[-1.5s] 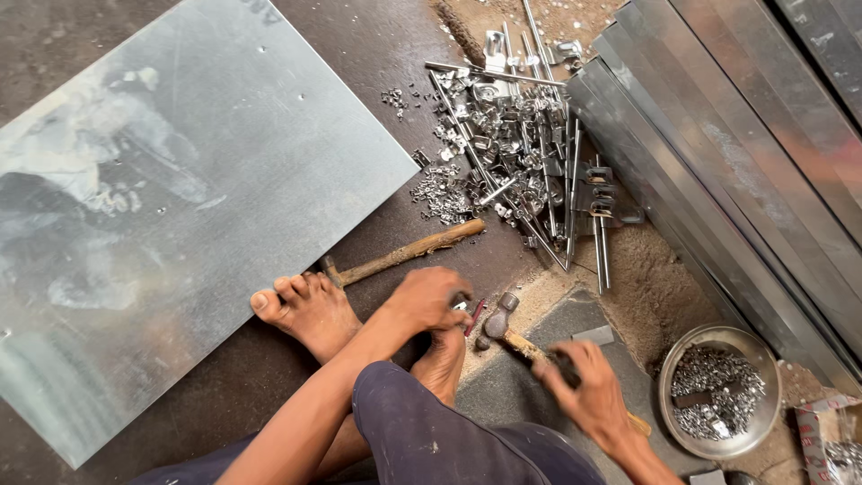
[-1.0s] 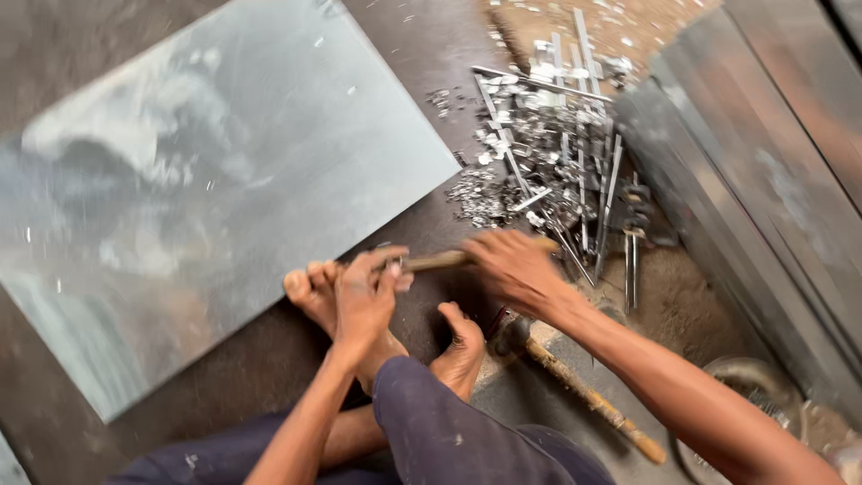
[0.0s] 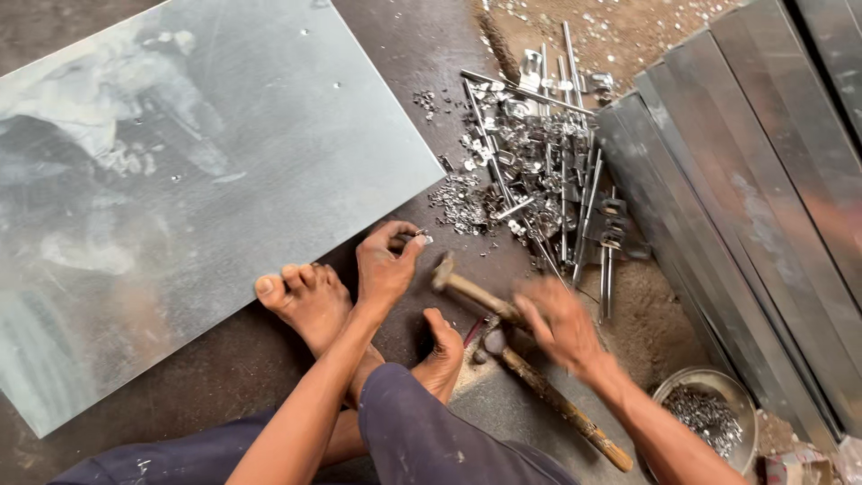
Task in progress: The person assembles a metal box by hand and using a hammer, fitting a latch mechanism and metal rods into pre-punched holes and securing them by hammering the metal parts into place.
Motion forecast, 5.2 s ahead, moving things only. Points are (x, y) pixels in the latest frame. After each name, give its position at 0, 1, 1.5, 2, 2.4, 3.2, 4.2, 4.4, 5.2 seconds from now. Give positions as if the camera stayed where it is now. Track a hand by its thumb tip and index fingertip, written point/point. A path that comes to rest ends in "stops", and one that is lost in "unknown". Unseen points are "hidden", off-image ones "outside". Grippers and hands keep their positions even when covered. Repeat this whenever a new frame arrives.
latch bolt rod with hasp: hidden hidden hidden hidden (583, 233) (318, 174) (259, 243) (247, 310) (192, 247)
small steel guide bracket: hidden hidden hidden hidden (188, 274) (188, 274) (173, 246) (175, 205) (203, 196)
small steel guide bracket: hidden hidden hidden hidden (178, 232) (178, 232) (258, 263) (249, 327) (168, 266)
small steel latch staple: (423, 237) (439, 276) (362, 268) (267, 259) (149, 248) (122, 252) (98, 255) (98, 255) (128, 254)
left hand: (420, 241)/(416, 231) (445, 260)/(447, 268) (441, 256)/(446, 266) (323, 240)/(320, 226) (141, 270)/(116, 250) (122, 243)/(120, 232) (222, 234)/(214, 214) (178, 212)/(191, 197) (121, 245)/(117, 239)
right hand: (521, 301)/(518, 282) (494, 214)/(516, 209) (471, 201)/(481, 193) (579, 221)/(583, 217) (553, 224)/(561, 192) (355, 168)/(364, 192) (320, 241)/(320, 255) (301, 291)/(320, 313) (264, 251)/(257, 265)

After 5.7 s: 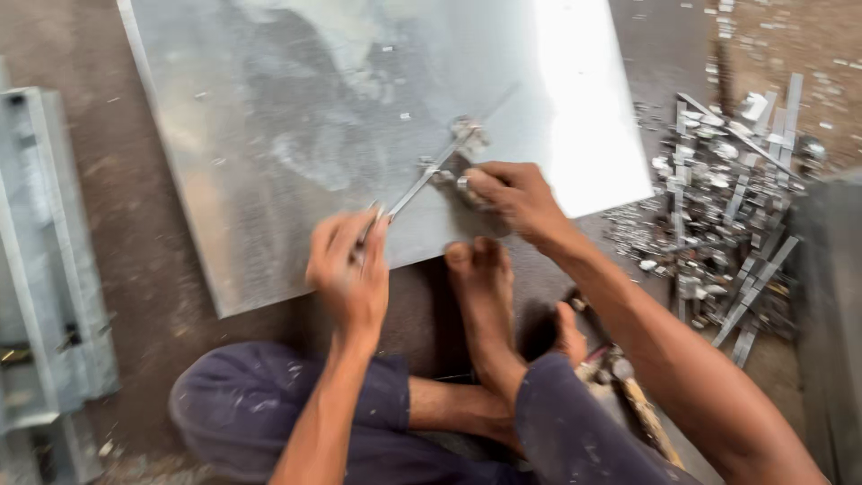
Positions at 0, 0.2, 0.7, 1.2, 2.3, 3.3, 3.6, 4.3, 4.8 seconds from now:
small wooden-handled hammer: (619, 334) (619, 334) (638, 296) (615, 297) hidden (602, 291) stops
latch bolt rod with hasp: (438, 168) (439, 157) (439, 157) (439, 157) (450, 157) (416, 213) (414, 208) stops
small steel guide bracket: (469, 133) (460, 129) (460, 129) (460, 129) hidden (413, 200) (413, 193) stops
small steel guide bracket: (434, 170) (427, 172) (427, 172) (427, 172) hidden (429, 232) (425, 228) (430, 227) (435, 228)
small steel latch staple: (465, 246) (508, 272) (542, 242) (543, 241) (529, 184) (458, 212) stops
left hand: (387, 225)/(380, 216) (499, 291)/(499, 277) (533, 241)/(538, 238) (534, 246)/(536, 241) (436, 178)/(465, 143) (412, 246)/(411, 229) (413, 240)/(411, 228) (419, 241)/(416, 231) (424, 194)/(403, 183)
right hand: (466, 172)/(462, 179) (569, 225)/(576, 215) (644, 326)/(644, 325) (621, 321)/(631, 331) (530, 200)/(534, 169) (479, 220)/(447, 196) (479, 223)/(448, 194) (486, 211)/(449, 191) (474, 222)/(451, 194)

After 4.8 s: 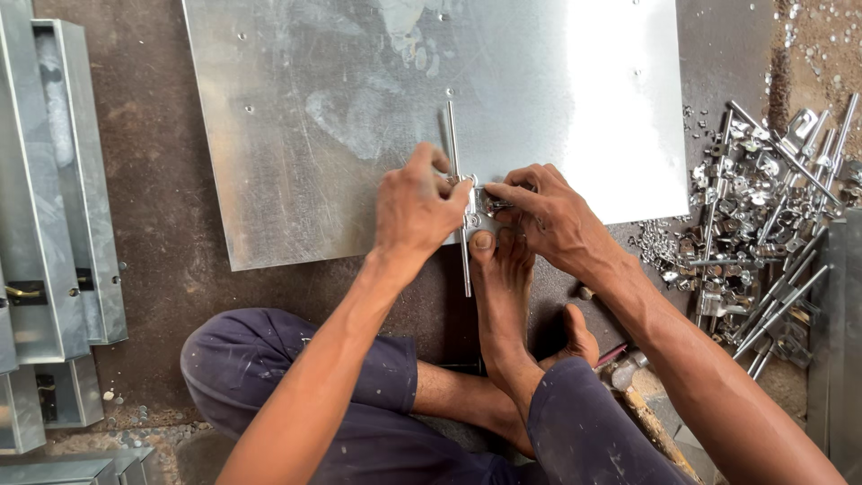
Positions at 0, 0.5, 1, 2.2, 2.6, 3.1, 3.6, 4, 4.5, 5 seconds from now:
small steel guide bracket: (458, 181) (459, 112) (464, 118) (464, 118) (464, 118) (451, 124) stops
thin dark red marking pen: (613, 354) hidden hidden (588, 298) (586, 311) (508, 230) (482, 229) (453, 233) (513, 112) (472, 112)
left hand: (461, 183)/(441, 169) (459, 118)/(431, 88) (422, 158)/(403, 125) (448, 162)/(440, 132) (473, 204)/(438, 94) (462, 216)/(450, 99) stops
right hand: (507, 219)/(489, 187) (530, 233)/(510, 191) (612, 354)/(598, 333) (595, 322)/(595, 305) (605, 331)/(604, 309) (500, 236)/(503, 215) (481, 240)/(478, 219) (454, 242)/(449, 222) (496, 114)/(498, 109) (475, 116)/(473, 109)

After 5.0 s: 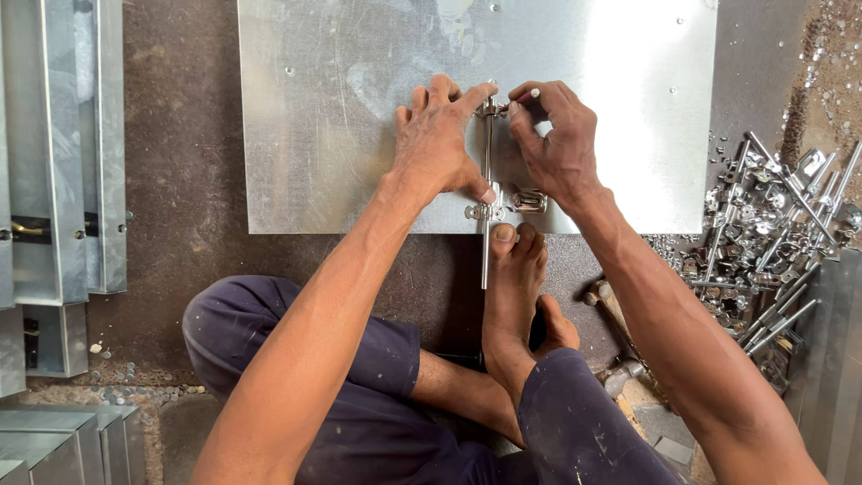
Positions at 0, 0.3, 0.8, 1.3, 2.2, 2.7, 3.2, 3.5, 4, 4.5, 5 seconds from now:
large galvanized metal panel: (478, 81) (478, 81) (478, 81) (478, 81) (478, 81) (478, 81) (478, 81) (478, 81) (478, 81) (487, 54) (500, 97)
latch bolt rod with hasp: (488, 190) (486, 189) (485, 188) (494, 192) (497, 186) (495, 185) (497, 184) (495, 192) (394, 268) (416, 298) (416, 298)
small steel guide bracket: (490, 109) (487, 106) (492, 105) (497, 105) (493, 101) (493, 101) (493, 101) (497, 100) (461, 276) stops
small steel latch staple: (529, 201) (529, 201) (529, 201) (529, 201) (527, 193) (527, 192) (530, 194) (527, 194) (588, 261) (596, 252) (596, 252)
thin dark red marking pen: (523, 98) (508, 99) (492, 107) (572, 198) (569, 211) (572, 202) (574, 202) (575, 261) (569, 267) (562, 274) (562, 274)
left hand: (489, 207)/(492, 88) (490, 206)/(491, 88) (489, 203)/(489, 88) (496, 201)/(497, 106) (518, 210)/(523, 186) (520, 210)/(522, 187) (520, 208)/(526, 182) (495, 165)/(491, 93) (423, 288)/(462, 267) (355, 157)/(368, 173) (407, 227)/(411, 227)
right hand: (519, 103)/(518, 96) (503, 103)/(502, 96) (489, 116)/(485, 102) (571, 196)/(556, 205) (551, 223)/(557, 204) (548, 211)/(550, 196) (555, 212)/(558, 196) (565, 263)/(574, 248) (584, 266)/(592, 255) (724, 178)/(707, 197) (659, 219)/(649, 227)

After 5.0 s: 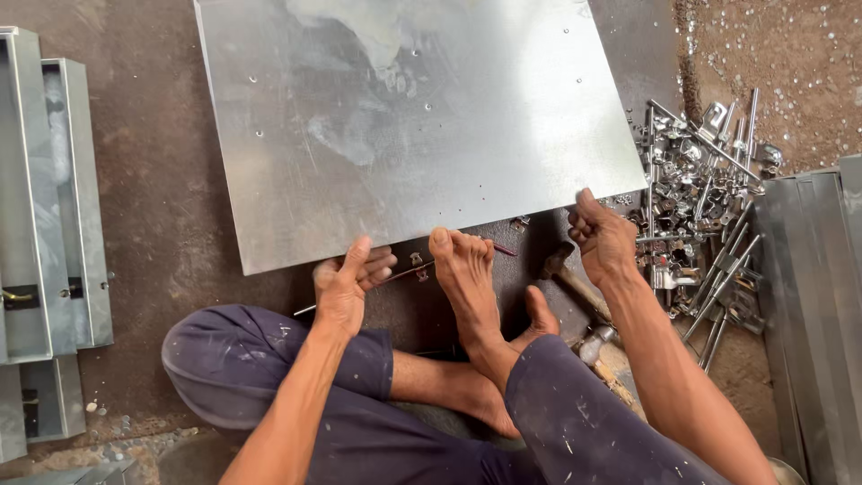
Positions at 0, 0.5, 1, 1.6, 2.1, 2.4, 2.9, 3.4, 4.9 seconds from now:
small wooden-handled hammer: (593, 302) (593, 302) (608, 303) (584, 278) (583, 292) (560, 277) (539, 279) (577, 275) (592, 249)
flat-headed steel punch: hidden hidden (390, 305) (402, 62) (410, 135) (424, 184) (431, 207) (433, 198) (481, 170)
left hand: (360, 234)/(366, 236) (417, 315)/(406, 298) (389, 293)/(395, 294) (378, 85)/(383, 79) (390, 162)/(392, 139) (440, 209)/(433, 176) (434, 210)/(434, 197) (437, 204)/(439, 192) (487, 176)/(489, 166)
right hand: (585, 187)/(580, 197) (577, 232)/(581, 229) (609, 320)/(622, 315) (587, 315)/(583, 299) (596, 346)/(595, 332) (574, 343)/(576, 311) (560, 331)/(563, 286) (567, 308)/(560, 272) (592, 303)/(596, 269)

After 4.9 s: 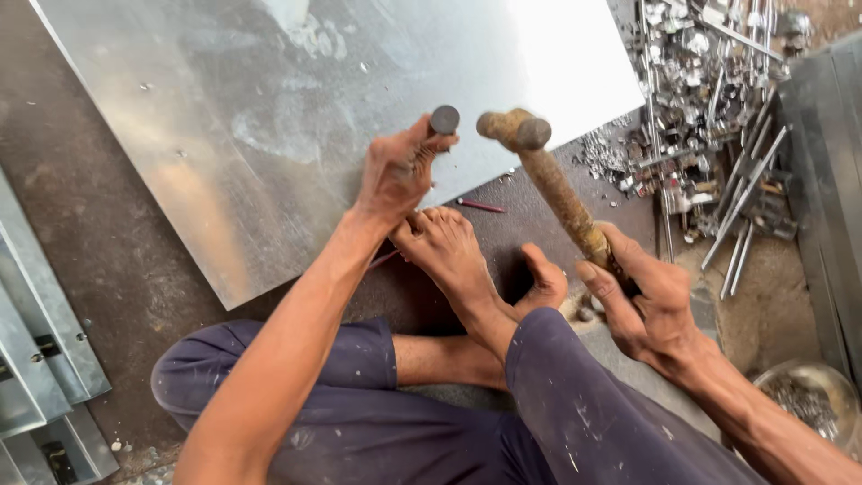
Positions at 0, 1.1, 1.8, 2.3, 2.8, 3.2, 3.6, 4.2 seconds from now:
small wooden-handled hammer: (568, 209) (601, 210) (590, 197) (572, 188) (479, 157) (438, 172) (491, 138) (476, 150)
large galvanized metal panel: (330, 88) (330, 88) (330, 88) (330, 88) (346, 116) (333, 120) stops
flat-headed steel punch: (442, 129) (449, 144) (438, 130) (294, 185) (148, 241) (278, 128) (356, 122) (327, 101)
left hand: (449, 134)/(450, 122) (455, 152)/(458, 139) (438, 138)/(445, 118) (216, 159)/(208, 141) (152, 247)/(158, 247) (293, 130)/(297, 121) (361, 127)/(359, 113) (351, 104)/(361, 105)
right hand: (586, 262)/(586, 221) (611, 262)/(617, 233) (599, 256)/(597, 233) (589, 244)/(594, 204) (499, 206)/(502, 174) (472, 215)/(472, 186) (521, 205)/(522, 180) (498, 208)/(504, 199)

